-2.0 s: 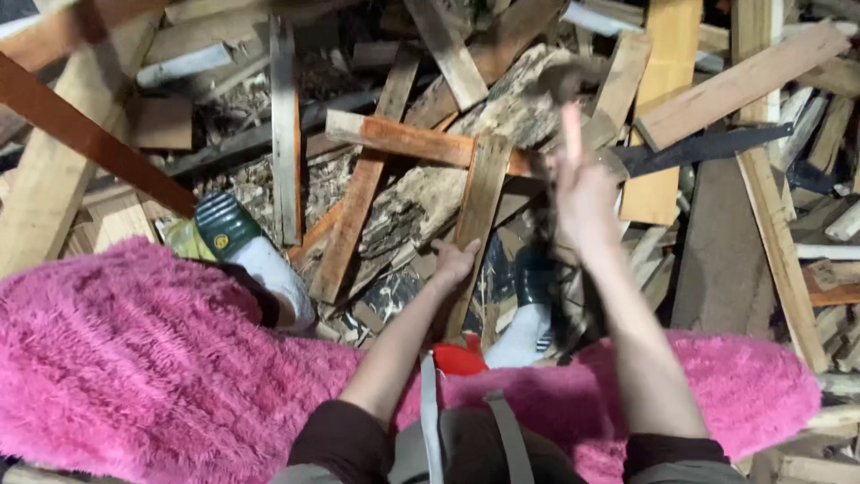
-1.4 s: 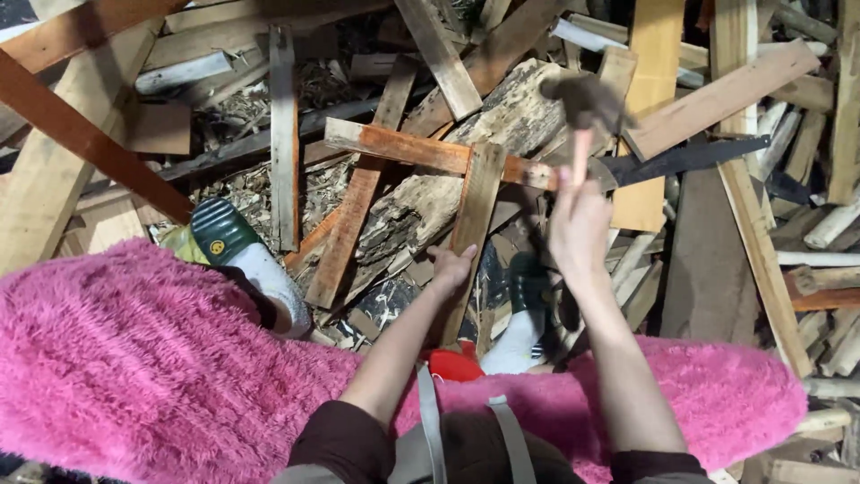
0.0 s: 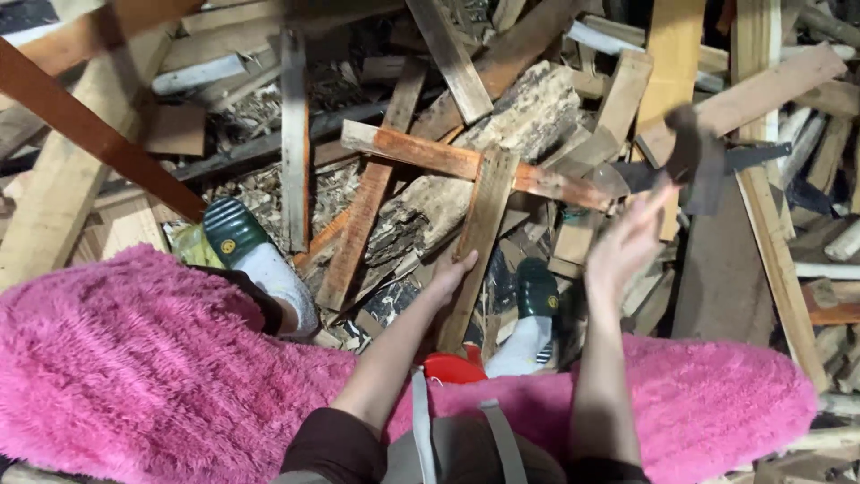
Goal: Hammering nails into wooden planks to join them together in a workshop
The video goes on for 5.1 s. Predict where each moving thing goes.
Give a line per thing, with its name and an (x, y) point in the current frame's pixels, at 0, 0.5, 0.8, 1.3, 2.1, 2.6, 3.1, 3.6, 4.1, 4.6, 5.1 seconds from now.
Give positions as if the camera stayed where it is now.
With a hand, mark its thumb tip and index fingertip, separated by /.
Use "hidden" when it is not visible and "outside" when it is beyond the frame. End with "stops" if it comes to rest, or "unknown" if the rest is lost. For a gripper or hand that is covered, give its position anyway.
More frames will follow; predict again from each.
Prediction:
claw hammer: (658, 202) (623, 250) stops
T-shaped joined wooden planks: (489, 199) (488, 194) (505, 190) stops
grey plank with orange edge: (294, 141) (294, 141) (294, 141) (294, 141) (294, 141) (294, 141) (294, 141) (294, 141) (294, 141) (301, 105) (318, 149)
left hand: (480, 249)/(463, 243) (469, 246)/(442, 253) (462, 233)/(439, 235) (446, 184)/(428, 196) (467, 164)/(471, 170) (466, 168)/(462, 178) (453, 177)/(446, 190) (376, 175)/(367, 186) (262, 115)/(250, 105) (320, 191)/(313, 194) (324, 184)/(319, 179)
right hand: (643, 199)/(669, 176) (583, 250)/(616, 256) (539, 229)/(536, 233) (516, 241)/(516, 238) (554, 240)/(552, 233) (532, 255)/(531, 248) (509, 250)/(508, 245) (512, 249)/(513, 241) (504, 253)/(507, 247) (520, 240)/(516, 236) (592, 235)/(585, 240)

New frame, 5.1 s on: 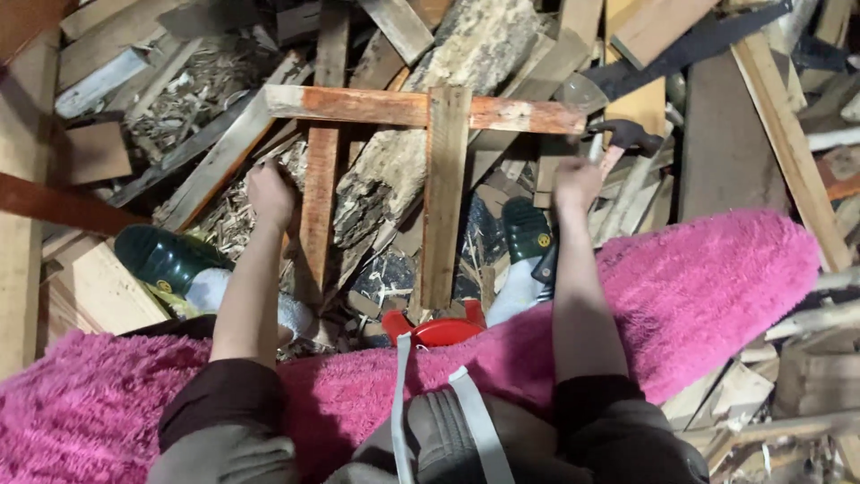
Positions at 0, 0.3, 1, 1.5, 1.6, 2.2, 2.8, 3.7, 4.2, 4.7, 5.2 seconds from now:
claw hammer: (603, 168) (603, 168) (590, 176) (601, 171) (607, 181) (577, 177) (578, 174) (676, 137) (595, 192) (531, 177) (506, 153)
left hand: (279, 174)/(274, 169) (292, 177)/(278, 175) (289, 176)/(282, 173) (255, 147)/(267, 152) (269, 146)/(270, 151) (294, 176)/(295, 177) (257, 162)/(266, 167) (273, 159)/(268, 161) (402, 107)/(414, 83) (436, 105)/(433, 103) (431, 97)/(422, 88)
right hand: (571, 161)/(565, 169) (593, 169)/(615, 199) (567, 190)/(576, 192) (582, 173)/(584, 185) (595, 168)/(600, 176) (570, 179)/(570, 185) (578, 172)/(580, 177) (626, 128)/(615, 153) (537, 129)/(519, 156) (503, 151)/(495, 175) (490, 158)/(485, 183)

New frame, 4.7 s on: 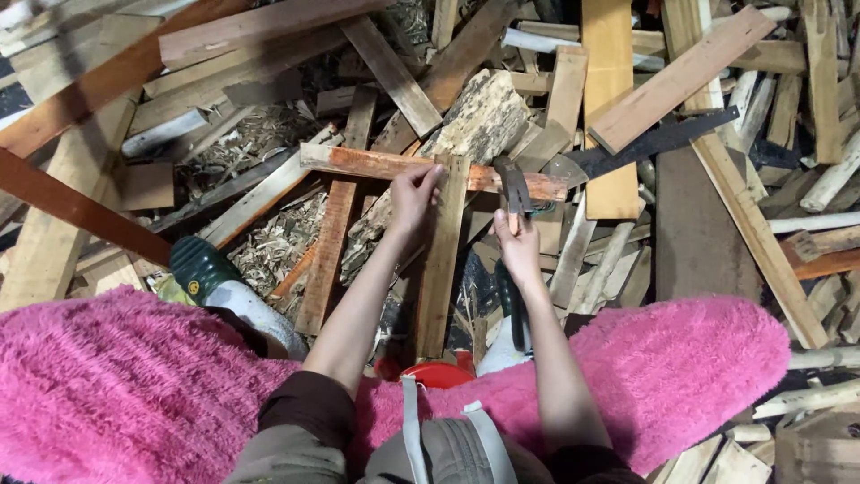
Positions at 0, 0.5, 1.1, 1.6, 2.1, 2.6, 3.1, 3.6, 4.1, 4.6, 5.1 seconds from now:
claw hammer: (513, 226) (501, 228) (500, 229) (498, 235) (501, 211) (487, 207) (491, 221) (455, 220) (448, 218) (446, 210) (452, 211)
small metal nail: (441, 168) (443, 161) (455, 166) (454, 166) (440, 171) (427, 176) (427, 171) (421, 177) stops
left hand: (443, 168)/(441, 167) (439, 161)/(433, 154) (452, 169)/(447, 166) (452, 170)/(445, 169) (421, 168)/(415, 172) (428, 177)/(423, 176) (425, 174)/(418, 177) (420, 177)/(414, 183) stops
right hand: (500, 212)/(492, 232) (488, 217)/(483, 239) (488, 222)/(480, 242) (486, 228)/(486, 247) (492, 199)/(482, 206) (475, 194)/(469, 198) (477, 219)/(478, 222) (437, 217)/(444, 220) (434, 218)/(447, 226) (435, 210)/(444, 197) (433, 213)/(440, 219)

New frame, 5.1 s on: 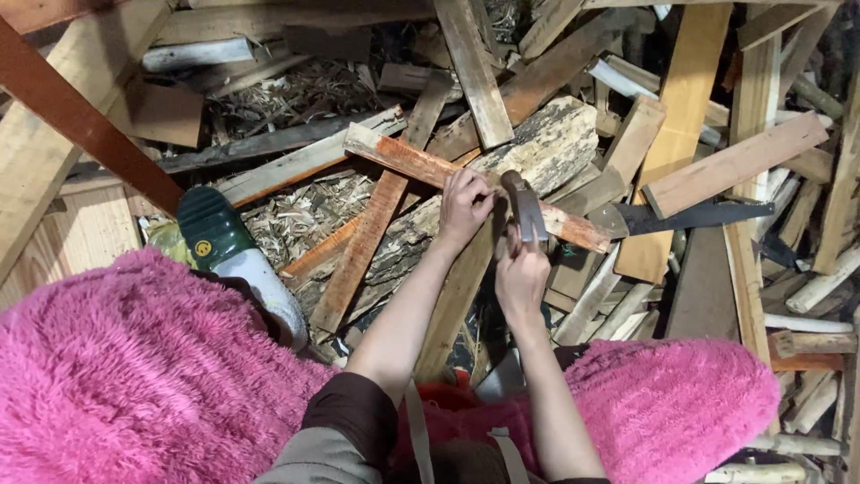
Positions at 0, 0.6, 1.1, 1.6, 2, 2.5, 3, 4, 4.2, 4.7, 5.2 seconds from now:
claw hammer: (525, 239) (530, 240) (550, 246) (549, 244) (561, 237) (569, 236) (566, 224) (576, 225) (579, 226) stops
yellow-green plastic bag: (168, 241) (168, 241) (168, 241) (168, 241) (168, 241) hidden hidden (212, 258) (221, 261) (227, 268) (227, 247)
left hand: (494, 194)/(484, 197) (496, 192)/(488, 196) (495, 200)/(491, 193) (491, 238)/(492, 203) (501, 209)/(489, 207) unknown
right hand: (507, 236)/(508, 243) (514, 229)/(522, 229) (543, 239)/(554, 234) (545, 239)/(552, 231) (554, 234)/(564, 227) (558, 231)/(562, 230) (557, 224)/(564, 225) (567, 227)/(578, 222) (569, 223)/(580, 220) (572, 224)/(588, 217) (576, 223)/(577, 223)

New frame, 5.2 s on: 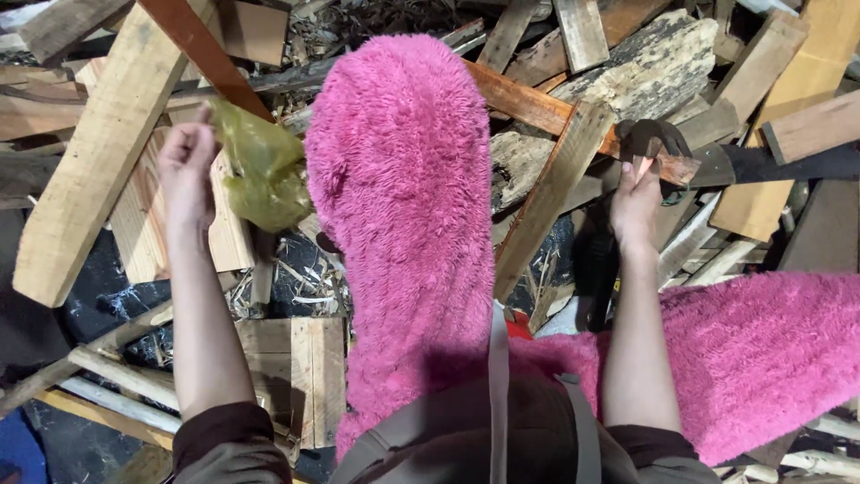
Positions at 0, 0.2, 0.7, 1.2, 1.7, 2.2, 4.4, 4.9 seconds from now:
claw hammer: (641, 172) (646, 170) (638, 170) (638, 168) (633, 166) (639, 161) (616, 173) (605, 170)
yellow-green plastic bag: (261, 168) (265, 178) (251, 157) (193, 213) (225, 243) (231, 240) hidden hidden
left hand: (213, 137)/(209, 139) (262, 182)/(249, 174) (250, 183)/(248, 188) (149, 201)/(140, 202) (180, 270)/(182, 273) (269, 246)/(272, 245) (319, 7)/outside (511, 130)/(514, 131)
right hand: (630, 169)/(632, 171) (630, 167)/(654, 162) (626, 167)/(648, 163) (623, 164)/(627, 167) (620, 162)/(625, 163) (622, 155)/(651, 151) (606, 166)/(604, 168) (599, 166)/(602, 166)

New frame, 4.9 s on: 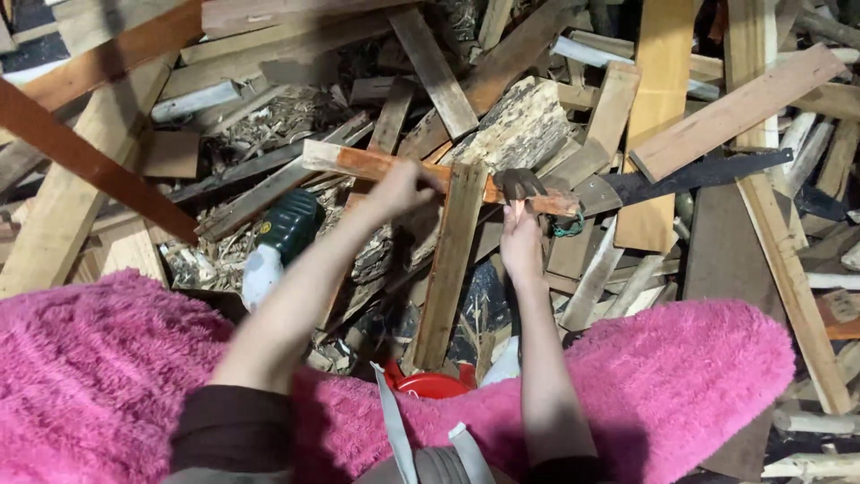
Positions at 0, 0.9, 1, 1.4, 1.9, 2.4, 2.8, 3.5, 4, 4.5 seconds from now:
claw hammer: (517, 211) (512, 214) (513, 215) (510, 217) (509, 229) (488, 236) (489, 234) (492, 235) (495, 235) (503, 233)
T-shaped joined wooden planks: (458, 216) (458, 216) (458, 216) (458, 216) (458, 216) (458, 216) (458, 216) (458, 216) (441, 216) (437, 211)
small metal nail: hidden (466, 182) (467, 185) (470, 189) (469, 191) (461, 200) (466, 200) (466, 195) hidden hidden
left hand: (432, 192)/(435, 192) (465, 182)/(461, 180) (466, 184)/(462, 182) (470, 189)/(466, 188) (469, 195)/(463, 194) (469, 201)/(461, 199) (471, 198)/(464, 198) (470, 197)/(463, 192) (460, 176)/(443, 172) (459, 173)/(446, 175)
right hand: (509, 209)/(516, 207) (501, 211)/(507, 220) (500, 212)/(509, 214) (496, 214)/(511, 209) (497, 220)/(489, 238) (477, 242)/(482, 238) (480, 244)/(486, 248) (477, 241)/(483, 247) (472, 239)/(479, 257) (486, 235)/(488, 235)

